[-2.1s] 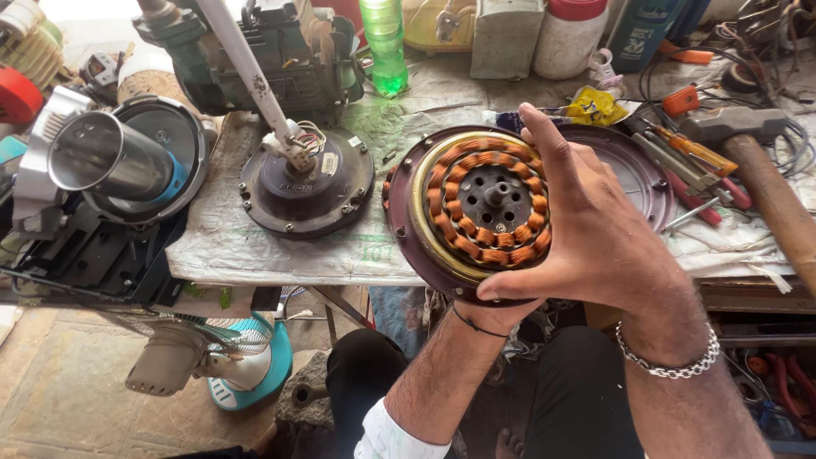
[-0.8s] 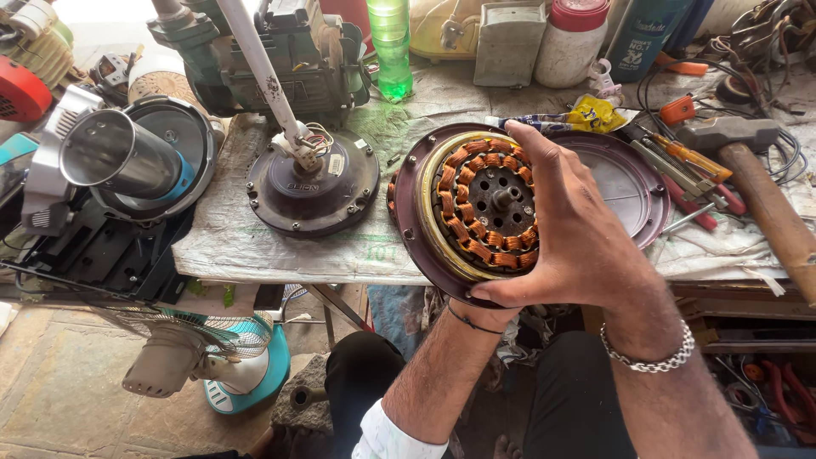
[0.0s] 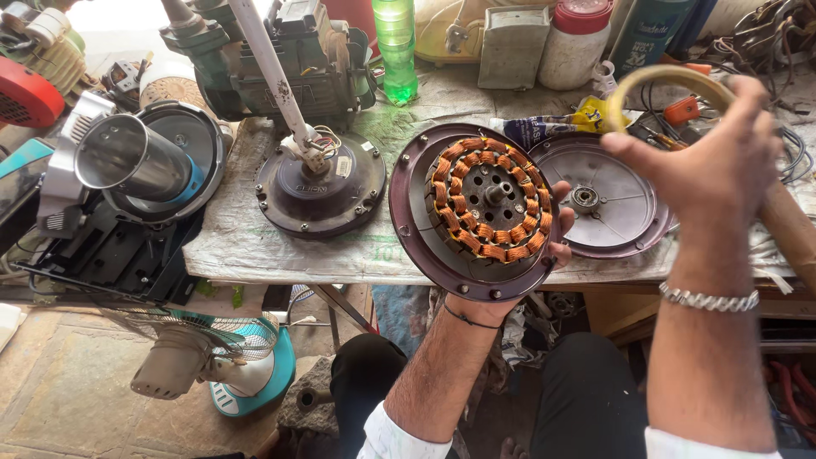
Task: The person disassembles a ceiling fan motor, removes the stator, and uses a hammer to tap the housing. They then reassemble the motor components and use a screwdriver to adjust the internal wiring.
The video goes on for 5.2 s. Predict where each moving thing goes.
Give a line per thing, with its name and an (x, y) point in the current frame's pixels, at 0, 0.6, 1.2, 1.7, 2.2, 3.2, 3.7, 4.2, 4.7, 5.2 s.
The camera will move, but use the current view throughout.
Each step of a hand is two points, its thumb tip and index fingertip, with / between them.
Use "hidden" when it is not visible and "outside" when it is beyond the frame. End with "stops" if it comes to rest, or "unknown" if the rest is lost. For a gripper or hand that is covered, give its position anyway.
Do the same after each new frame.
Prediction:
gold metal rotor ring: (676, 112) (725, 139) stops
copper-wound stator with shaft: (490, 199) (502, 197) (496, 199) (504, 205) (484, 201) (495, 205) (493, 202) (490, 204) (499, 222) (495, 221)
left hand: (467, 194)/(523, 181) (471, 194)/(531, 182) (496, 214)/(521, 197) (485, 193)/(516, 166) (465, 190)/(508, 164) (485, 195)/(516, 172) (475, 192)/(506, 165) (473, 199)/(510, 171) (468, 197)/(508, 166) (461, 200)/(511, 168)
right hand: (610, 150)/(734, 83) (569, 188)/(584, 99) (534, 209)/(545, 214) (494, 269)/(500, 151) (491, 278)/(492, 154) (505, 257)/(522, 161) (481, 279)/(503, 145) (518, 229)/(535, 182) (491, 291)/(514, 146) (474, 285)/(504, 149)

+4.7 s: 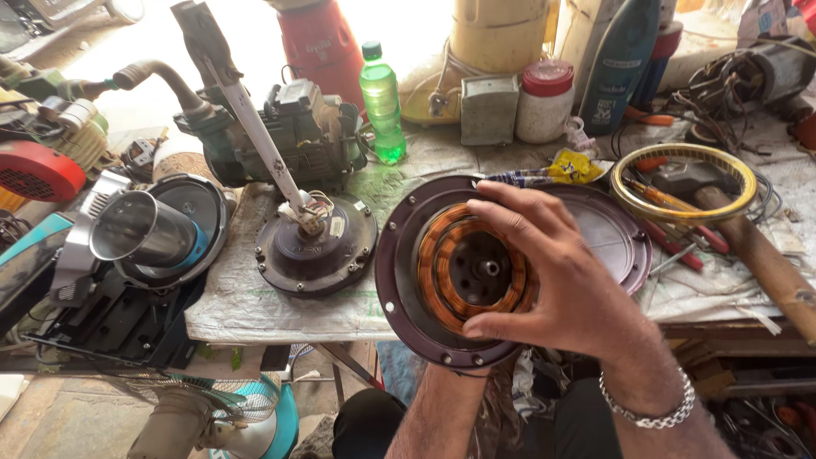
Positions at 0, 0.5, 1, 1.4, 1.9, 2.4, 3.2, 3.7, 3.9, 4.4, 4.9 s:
purple motor housing cover: (456, 272) (460, 270) (457, 265) (460, 260) (477, 267) (485, 272) (495, 242) (519, 218) (502, 234) (468, 246) (460, 252)
copper-wound stator with shaft: (477, 268) (474, 267) (484, 263) (481, 254) (506, 265) (517, 267) (535, 238) (526, 243) (473, 203) (466, 205) (465, 216)
left hand: (451, 244)/(486, 215) (445, 247)/(489, 216) (460, 255)/(488, 232) (417, 232)/(472, 206) (423, 239)/(476, 212) (430, 240)/(473, 199) (424, 261)/(463, 204) (455, 297)/(491, 222) (462, 299)/(487, 238) (410, 296)/(456, 235) (402, 277)/(460, 229)
right hand: (467, 333)/(477, 203) (454, 328)/(472, 205) (489, 312)/(510, 222) (489, 302)/(487, 191) (533, 267)/(519, 222) (536, 345)/(508, 201) (525, 311)/(555, 159) (487, 285)/(585, 175) (483, 296)/(568, 203) (606, 266)/(580, 263) (730, 237)/(755, 211)

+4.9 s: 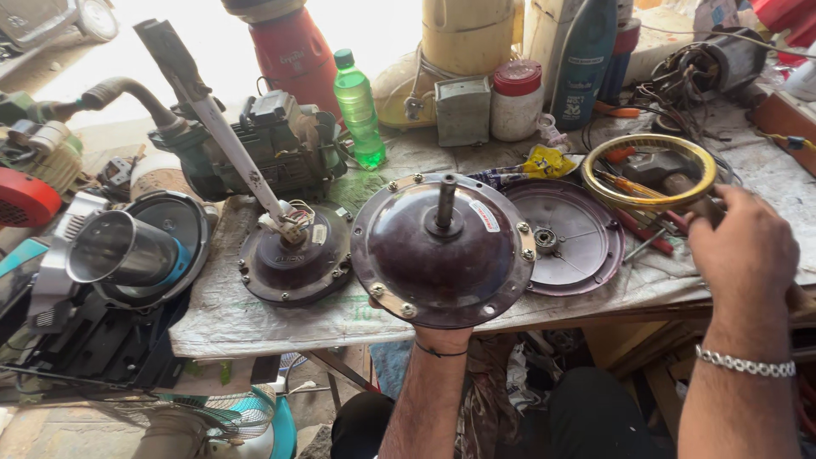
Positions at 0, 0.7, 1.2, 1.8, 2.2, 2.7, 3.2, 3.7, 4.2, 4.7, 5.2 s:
purple motor housing cover: (442, 250) (464, 243) (456, 243) hidden hidden hidden hidden hidden hidden (444, 228) (457, 214)
copper-wound stator with shaft: (445, 214) (449, 212) (452, 210) hidden hidden hidden hidden hidden hidden (458, 188) (468, 178)
wooden-handled hammer: (714, 217) (717, 219) (770, 198) (631, 247) (788, 329) outside outside (770, 265) (678, 252) (737, 204) (760, 219)
left hand: (386, 278)/(442, 228) (399, 266)/(451, 231) (401, 258)/(448, 231) unknown
right hand: (701, 221)/(723, 195) (671, 205)/(686, 168) (744, 203)/(779, 170) (606, 256)/(607, 240) (679, 322)/(692, 292) (744, 359)/(751, 313) outside/(763, 326) (649, 284)/(655, 283) (619, 267)/(620, 253) (699, 194)/(718, 146) (520, 276)/(553, 174)

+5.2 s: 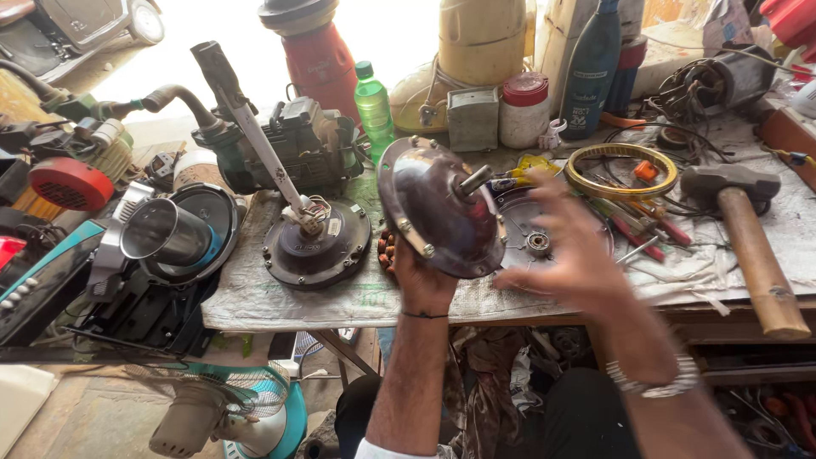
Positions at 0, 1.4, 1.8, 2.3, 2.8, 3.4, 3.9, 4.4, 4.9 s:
purple motor housing cover: (441, 208) (575, 160) (581, 163) (524, 199) stops
copper-wound stator with shaft: (469, 184) (426, 221) (433, 224) (450, 231) (471, 252) (457, 260) (457, 259) stops
left hand: (402, 231)/(424, 204) (450, 228)/(400, 191) (482, 251)/(403, 183) (501, 271)/(411, 193) (507, 297)/(422, 218) (391, 294)/(466, 227) (395, 287)/(465, 233) (400, 284)/(463, 236) (388, 273)/(466, 235)
right hand: (510, 271)/(544, 181) (600, 172)/(559, 178) (561, 195)/(550, 193) (526, 212)/(511, 199) (526, 212)/(511, 199) (499, 306)/(487, 202) (482, 269)/(474, 248) (473, 260)/(476, 249) (471, 262)/(467, 252)

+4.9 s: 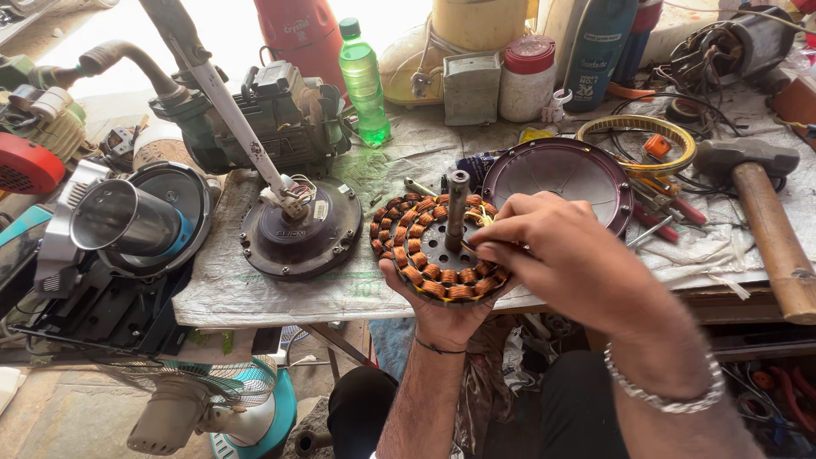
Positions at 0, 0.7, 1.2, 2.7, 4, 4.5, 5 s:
purple motor housing cover: (556, 194) (556, 194) (556, 194) (498, 159) (463, 156) stops
copper-wound stator with shaft: (453, 247) (455, 249) (445, 256) (420, 258) (476, 258) (538, 241) (530, 247)
purple motor cover with bearing: (562, 227) (562, 227) (562, 227) (491, 172) (462, 170) stops
left hand: (379, 265)/(466, 221) (379, 258)/(458, 212) (369, 261)/(455, 209) (341, 265)/(449, 211) (400, 230)/(508, 216) (432, 231)/(490, 222) (501, 278)/(486, 234)
right hand: (480, 256)/(474, 244) (499, 260)/(492, 255) (498, 254)/(503, 234) (500, 213)/(478, 187) (528, 219)/(511, 190) (555, 208)/(559, 206) (549, 228)/(552, 218)

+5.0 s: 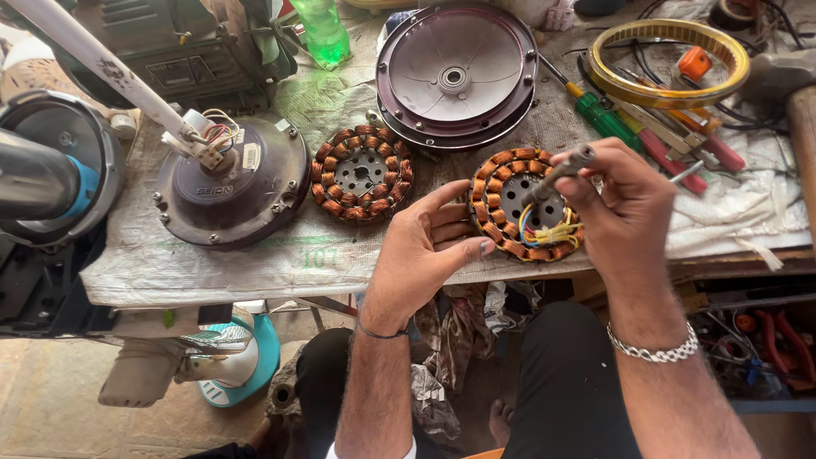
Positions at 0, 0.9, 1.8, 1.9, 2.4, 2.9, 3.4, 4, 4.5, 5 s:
left hand: (491, 244)/(475, 186) (527, 252)/(514, 213) (528, 268)/(510, 225) (528, 270)/(509, 226) (530, 276)/(496, 231) (515, 265)/(508, 211) (497, 252)/(507, 201) (520, 233)/(504, 189) (510, 226)/(507, 194) (517, 218)/(510, 187)
right hand: (556, 179)/(560, 165) (557, 222)/(547, 219) (549, 252)/(543, 229) (546, 251)/(540, 228) (540, 254)/(538, 231) (530, 255)/(532, 229) (524, 237)/(538, 227) (525, 243)/(534, 231) (530, 250)/(532, 231) (553, 221)/(555, 209)

